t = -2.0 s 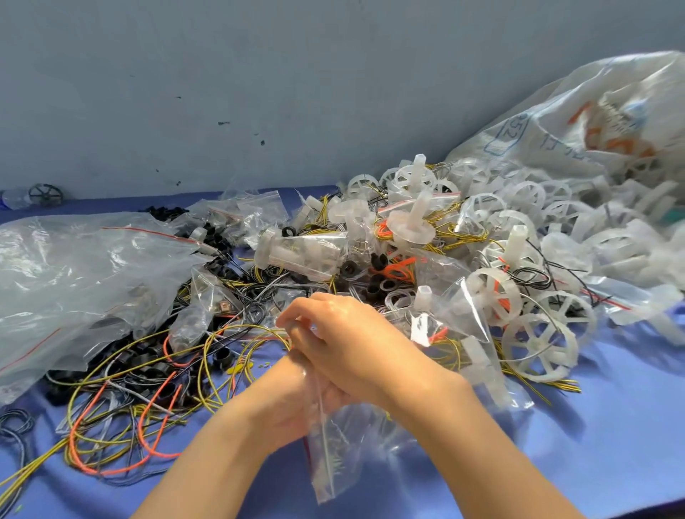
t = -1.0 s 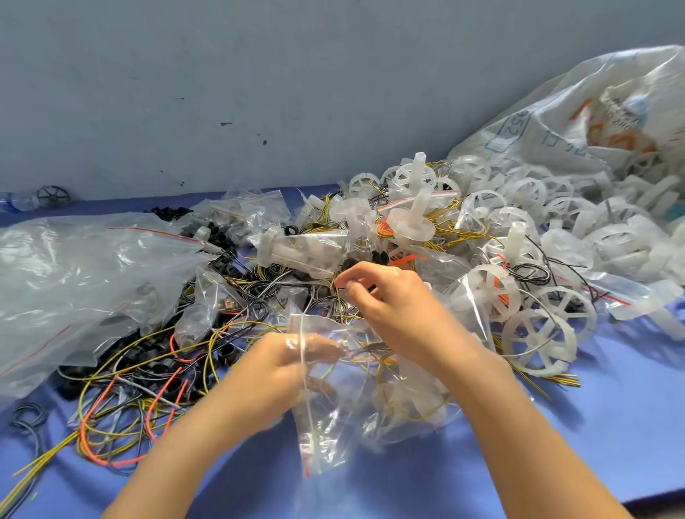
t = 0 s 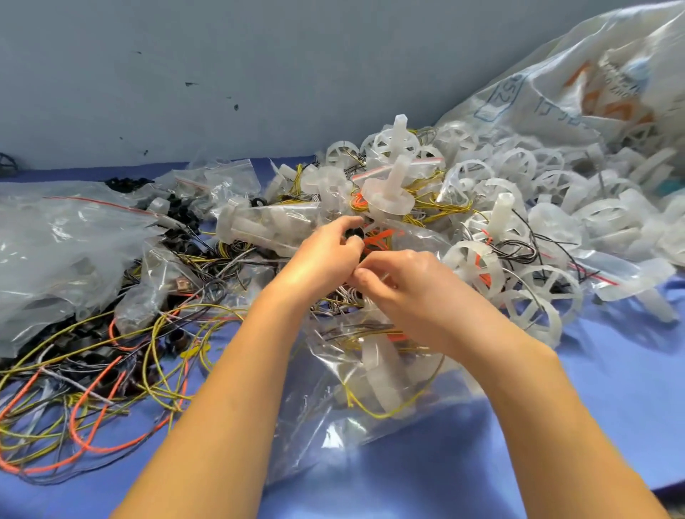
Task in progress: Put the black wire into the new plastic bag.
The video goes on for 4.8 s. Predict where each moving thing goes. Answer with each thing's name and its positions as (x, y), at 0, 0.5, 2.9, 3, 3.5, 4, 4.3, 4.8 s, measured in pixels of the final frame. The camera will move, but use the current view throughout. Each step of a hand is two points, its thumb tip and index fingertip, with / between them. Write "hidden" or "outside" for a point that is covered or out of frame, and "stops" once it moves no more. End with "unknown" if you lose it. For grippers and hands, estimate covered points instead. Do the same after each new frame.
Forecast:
clear zip bag with white wheel and wires: (359, 385) (359, 385) (343, 409) (340, 395) (312, 395) stops
small zip bag of metal hardware: (150, 289) (150, 289) (150, 289) (150, 289) (150, 289) (150, 289) (152, 278) (125, 250)
left hand: (358, 237)/(366, 213) (362, 237)/(361, 228) (345, 329)/(354, 350) (340, 340)/(355, 335) (169, 300)/(193, 294) (128, 288)/(131, 277) (144, 297)/(131, 290) (81, 240)/(97, 250)
right hand: (356, 270)/(350, 288) (386, 237)/(368, 247) (267, 263)/(244, 255) (305, 231)/(283, 220) (334, 224)/(312, 213) (266, 320)/(253, 319) (280, 260)/(251, 255) (340, 198)/(317, 182)

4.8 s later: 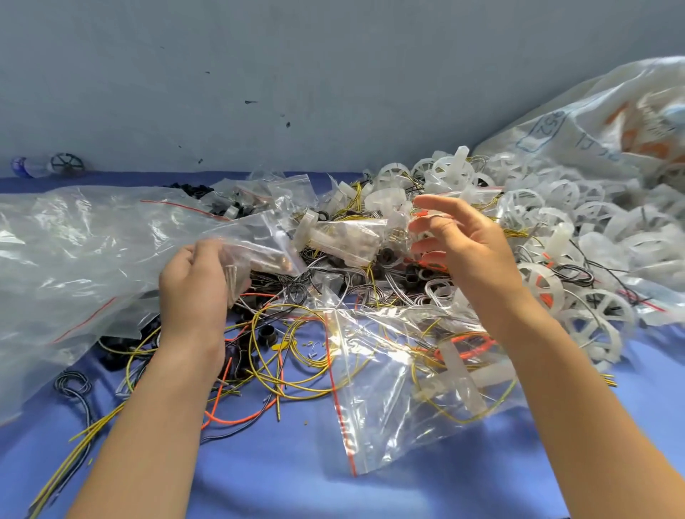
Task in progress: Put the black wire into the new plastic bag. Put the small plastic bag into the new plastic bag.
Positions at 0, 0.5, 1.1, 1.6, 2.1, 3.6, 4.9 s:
small zip bag of metal hardware: (255, 253) (335, 227) (362, 226) (331, 220) (344, 204) (378, 230) (377, 256)
left hand: (217, 242)/(226, 251) (316, 243)/(328, 241) (341, 217)/(348, 220) (345, 244)/(362, 238) (350, 248)/(368, 240) (360, 264)/(377, 266) (380, 287)/(370, 263)
right hand: (432, 219)/(413, 204) (380, 225)/(343, 247) (403, 184)/(382, 186) (366, 238)/(350, 237) (381, 211)/(367, 211) (376, 269)/(370, 262) (378, 276)/(368, 257)

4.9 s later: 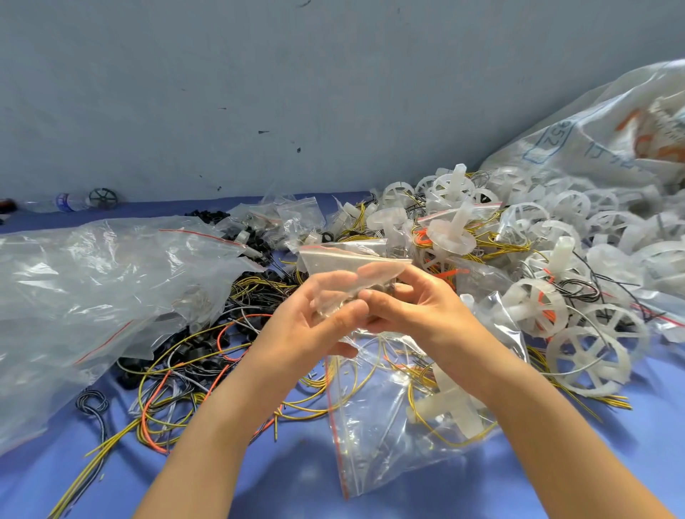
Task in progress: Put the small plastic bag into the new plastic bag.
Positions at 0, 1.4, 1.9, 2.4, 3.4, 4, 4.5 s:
clear zip bag with white wheel and wires: (407, 409) (407, 409) (407, 409) (407, 409) (404, 407) (430, 383) (424, 304)
small zip bag of metal hardware: (353, 280) (353, 285) (355, 289) (336, 309) (336, 373) hidden hidden
left hand: (364, 309)/(358, 284) (357, 301)/(364, 280) (355, 305)/(338, 271) (330, 316)/(324, 297) (339, 375)/(339, 357) (399, 351)/(405, 334) (419, 264)/(422, 265)
right hand: (364, 298)/(356, 279) (358, 304)/(348, 275) (363, 293)/(361, 282) (332, 299)/(336, 297) (347, 329)/(329, 325) (364, 305)/(338, 296) (412, 202)/(417, 174)

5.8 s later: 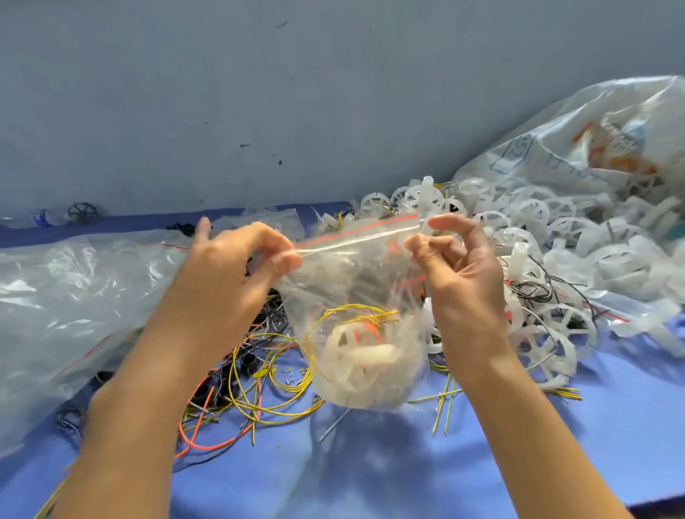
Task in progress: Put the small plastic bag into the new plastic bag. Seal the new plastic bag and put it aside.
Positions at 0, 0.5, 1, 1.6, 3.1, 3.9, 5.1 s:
clear zip bag with white wheel and wires: (359, 316) (340, 319) (339, 331) (337, 336) (342, 336) (340, 322) (332, 350)
left hand: (303, 244)/(295, 251) (280, 235)/(282, 248) (316, 217)/(315, 208) (360, 241)/(363, 239) (367, 237)/(367, 240) (301, 244)/(300, 254) (326, 243)/(340, 243)
right hand: (412, 234)/(429, 220) (415, 224)/(406, 210) (397, 236)/(386, 237) (388, 241)/(371, 243) (377, 240)/(367, 241) (402, 226)/(380, 231) (328, 253)/(325, 260)

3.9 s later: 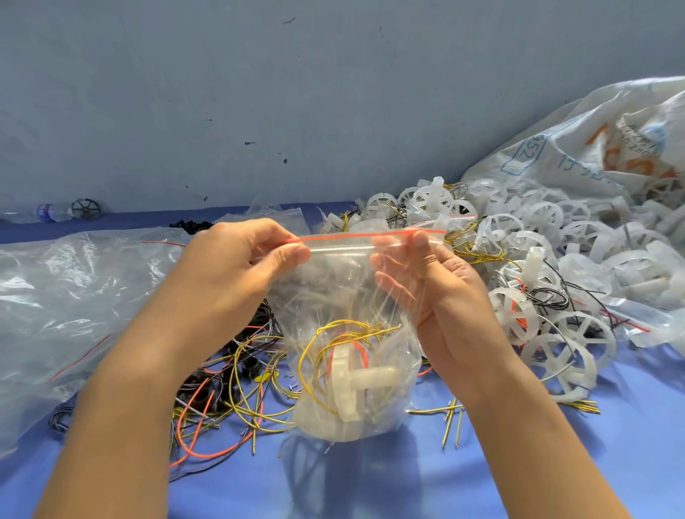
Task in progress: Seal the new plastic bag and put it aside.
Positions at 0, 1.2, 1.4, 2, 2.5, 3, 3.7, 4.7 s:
clear zip bag with white wheel and wires: (351, 334) (347, 364) (348, 363) (355, 360) (362, 354) (343, 329) (330, 303) outside
left hand: (308, 248)/(307, 259) (336, 248)/(350, 248) (333, 247)/(345, 239) (341, 237)/(349, 241) (345, 231)/(351, 235) (295, 215)/(304, 221) (233, 177)/(242, 185) outside
right hand: (416, 231)/(393, 236) (337, 258)/(333, 265) (332, 253)/(340, 264) (338, 251)/(341, 257) (348, 247)/(348, 250) (376, 249)/(365, 251) (431, 232)/(418, 221) outside

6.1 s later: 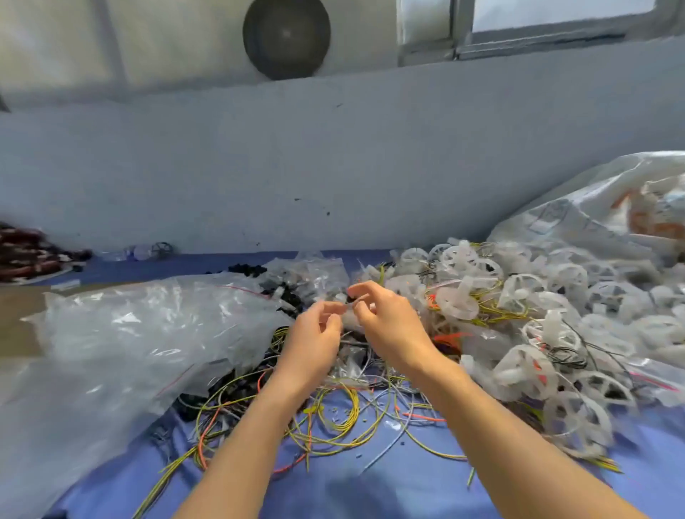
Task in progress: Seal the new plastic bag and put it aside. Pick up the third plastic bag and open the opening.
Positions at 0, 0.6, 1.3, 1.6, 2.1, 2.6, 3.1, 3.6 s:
small zip bag of pale fittings: hidden hidden (334, 320) (318, 350) (307, 365) hidden hidden hidden
empty clear zip bag with red strip: hidden hidden hidden hidden (206, 350) (314, 309) (355, 313) (367, 342)
left hand: (337, 315)/(348, 308) (267, 358)/(263, 342) (308, 307)/(323, 310) (303, 338)/(314, 336) (219, 361)/(219, 361) (336, 355)/(333, 333) (295, 344)/(308, 351) (338, 365)/(338, 354)
right hand: (358, 301)/(345, 291) (330, 368)/(313, 354) (365, 353)/(360, 347) (352, 363)/(353, 348) (334, 359)/(327, 345) (332, 319)/(316, 327) (362, 329)/(346, 328) (420, 320)/(383, 339)

